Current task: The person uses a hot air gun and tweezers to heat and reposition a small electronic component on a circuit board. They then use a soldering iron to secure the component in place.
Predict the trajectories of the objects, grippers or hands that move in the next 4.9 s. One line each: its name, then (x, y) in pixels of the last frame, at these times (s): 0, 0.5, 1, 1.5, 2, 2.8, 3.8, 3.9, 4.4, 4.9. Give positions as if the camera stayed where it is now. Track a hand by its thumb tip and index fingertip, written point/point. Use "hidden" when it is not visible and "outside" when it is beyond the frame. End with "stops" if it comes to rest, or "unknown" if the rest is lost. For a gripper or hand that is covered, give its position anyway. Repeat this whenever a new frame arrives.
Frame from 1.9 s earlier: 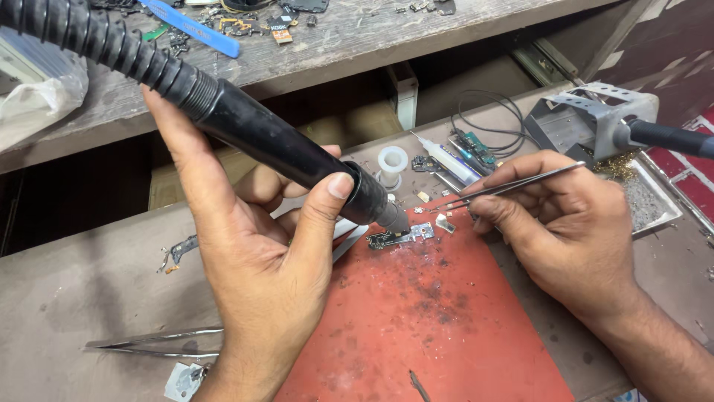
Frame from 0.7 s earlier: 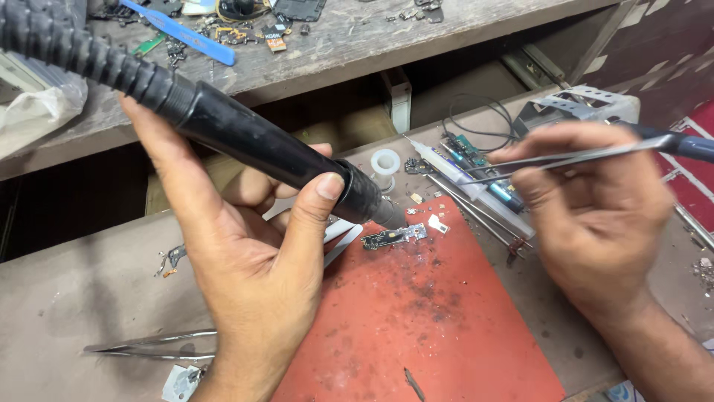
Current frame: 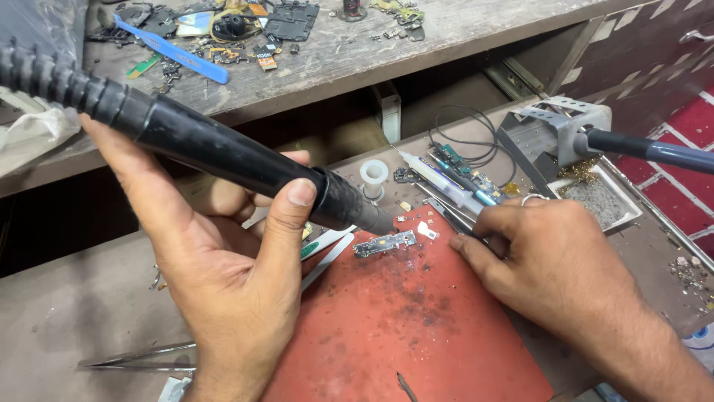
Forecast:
black hot air gun: (240, 159) (194, 168) (250, 151) (380, 82) (510, 41) (511, 54) (505, 46) (497, 48) (492, 52) (489, 50)
dark metal tweezers: (463, 227) (612, 247) stops
blue-grey soldering iron: (664, 153) (664, 153) (657, 136) outside outside outside outside outside outside outside
left hand: (302, 186)/(88, 115) (273, 184)/(117, 142) (294, 152)/(273, 133) (440, 116)/(302, 47) (610, 82)/(358, 1) (604, 97)/(367, 11) (602, 93)/outside (605, 85)/outside (581, 103)/(353, 12) (583, 94)/(345, 12)
right hand: (462, 243)/(490, 243) (531, 176)/(532, 172) (591, 133)/(605, 105) outside/(713, 168) (699, 171)/(681, 168) outside/(702, 170) outside/(694, 178) outside outside/(697, 171) outside/(702, 180)

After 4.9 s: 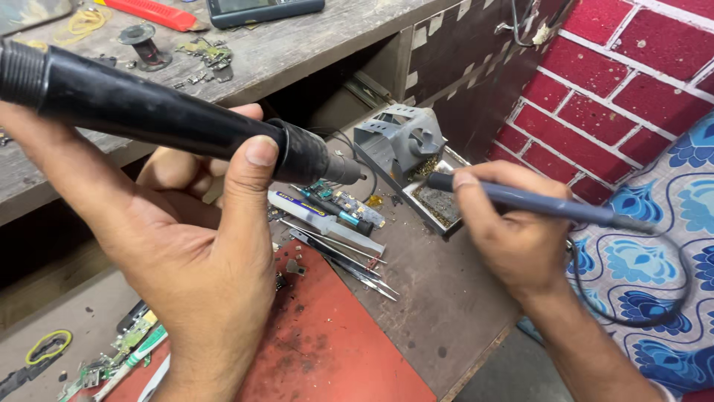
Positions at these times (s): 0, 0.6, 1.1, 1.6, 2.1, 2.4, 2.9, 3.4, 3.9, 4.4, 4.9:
black hot air gun: (176, 118) (175, 118) (53, 168) (65, 243) (53, 263) (28, 279) (33, 288) (37, 284) (36, 287) stops
blue-grey soldering iron: (522, 200) (565, 191) (533, 192) (420, 247) (416, 252) (413, 247) (379, 231) (381, 236) stops
left hand: (258, 144)/(10, 107) (255, 145)/(5, 103) (150, 180)/outside (146, 257)/outside (132, 272)/outside (112, 286)/outside (117, 293)/outside (114, 294)/outside (111, 297)/outside (107, 301)/outside (106, 303)/outside
right hand: (462, 174)/(455, 173) (510, 164)/(496, 171) (501, 166)/(465, 182) (352, 266)/(345, 248) (351, 271)/(348, 255) (347, 263)/(346, 237) (325, 269)/(318, 254) (324, 273)/(319, 263) (323, 275)/(318, 265) (323, 276)/(318, 268) (322, 281)/(316, 270)

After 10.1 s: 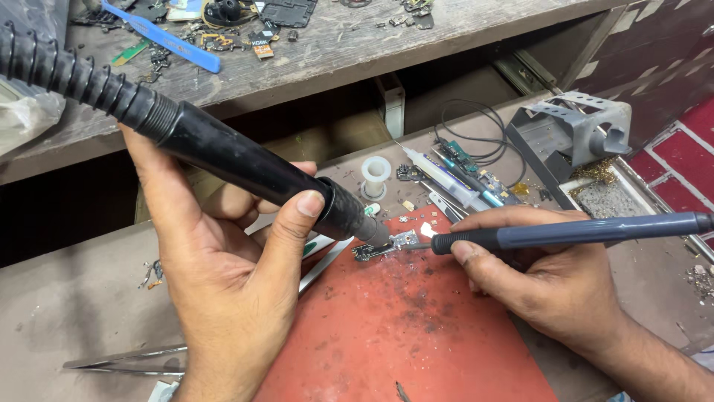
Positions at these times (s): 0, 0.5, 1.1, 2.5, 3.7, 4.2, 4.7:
blue-grey soldering iron: (557, 234) (557, 234) (563, 231) (569, 228) (567, 229) (566, 230) (573, 228)
right hand: (464, 251)/(457, 233) (465, 251)/(458, 233) (471, 246)/(465, 232) (479, 242)/(473, 228) (476, 243)/(472, 229) (474, 245)/(470, 231) (482, 238)/(476, 224)

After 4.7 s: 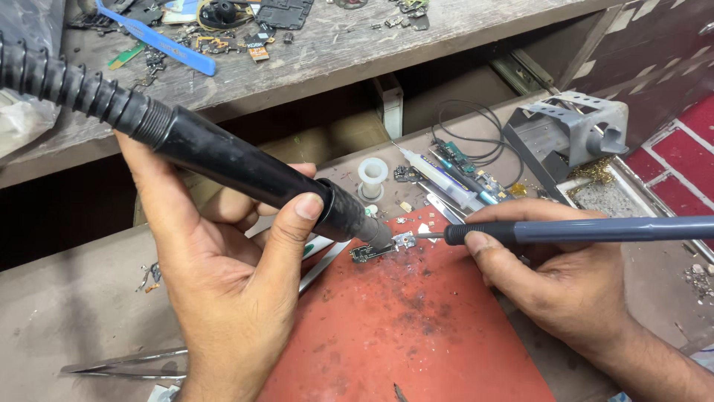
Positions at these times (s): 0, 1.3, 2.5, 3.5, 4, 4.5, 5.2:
blue-grey soldering iron: (569, 231) (555, 235) stops
right hand: (479, 242)/(473, 227) (465, 245)/(460, 227) (468, 241)/(461, 226) (468, 243)/(464, 226) (470, 240)/(466, 227) (472, 239)/(466, 225) (469, 245)/(463, 228)

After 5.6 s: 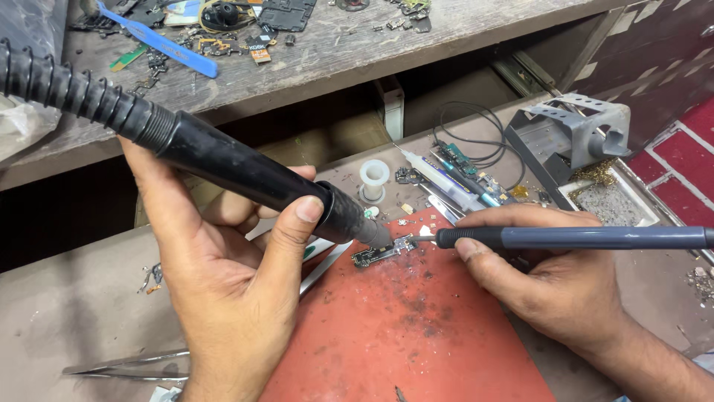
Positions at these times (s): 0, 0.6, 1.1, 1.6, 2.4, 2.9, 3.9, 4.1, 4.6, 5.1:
left hand: (313, 203)/(126, 117) (314, 204)/(131, 116) (315, 203)/(129, 114) (315, 209)/(134, 122) (314, 197)/(135, 121) (309, 196)/(134, 123) (311, 202)/(138, 130) (313, 195)/(129, 118) (311, 197)/(137, 124) (306, 197)/(127, 126)

